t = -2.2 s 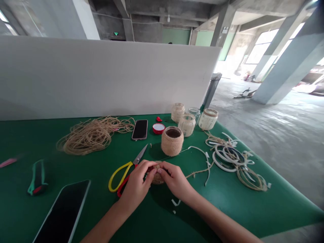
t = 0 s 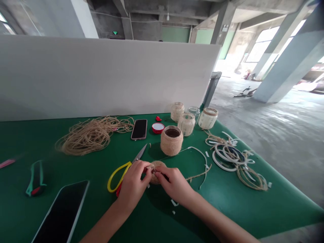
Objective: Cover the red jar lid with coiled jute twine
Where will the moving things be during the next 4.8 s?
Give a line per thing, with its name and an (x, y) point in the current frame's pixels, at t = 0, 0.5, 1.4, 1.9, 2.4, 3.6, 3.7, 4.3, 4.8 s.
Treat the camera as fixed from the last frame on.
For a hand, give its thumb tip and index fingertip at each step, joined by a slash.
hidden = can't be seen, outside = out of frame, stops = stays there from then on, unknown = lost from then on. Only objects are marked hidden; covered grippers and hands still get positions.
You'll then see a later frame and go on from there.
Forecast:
jute twine strand with white tape bits: (193, 178) (194, 177) (192, 172) (196, 172) (194, 175) (162, 189) (165, 187) (172, 182) (172, 183)
left hand: (151, 169)/(152, 169) (151, 166)/(151, 171) (154, 170)/(154, 176) (157, 180)/(155, 184) (157, 176)/(158, 180) (157, 174)/(157, 177) (156, 174)/(156, 177) (156, 173)/(156, 176) (155, 171)/(155, 175)
right hand: (158, 173)/(152, 178) (160, 171)/(158, 178) (159, 179)/(160, 182) (162, 172)/(164, 177) (162, 174)/(164, 180) (162, 171)/(160, 174) (167, 165)/(165, 168) (190, 146)/(186, 143) (203, 142)/(199, 139)

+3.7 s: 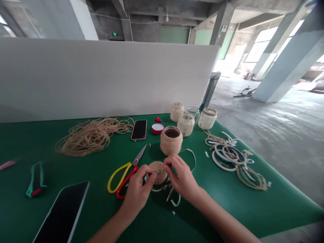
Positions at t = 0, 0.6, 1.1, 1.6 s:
jute twine strand with white tape bits: (165, 187) (172, 183) stops
right hand: (166, 165)/(164, 169) (190, 147)/(185, 143) (203, 142)/(198, 140) (206, 140)/(202, 137)

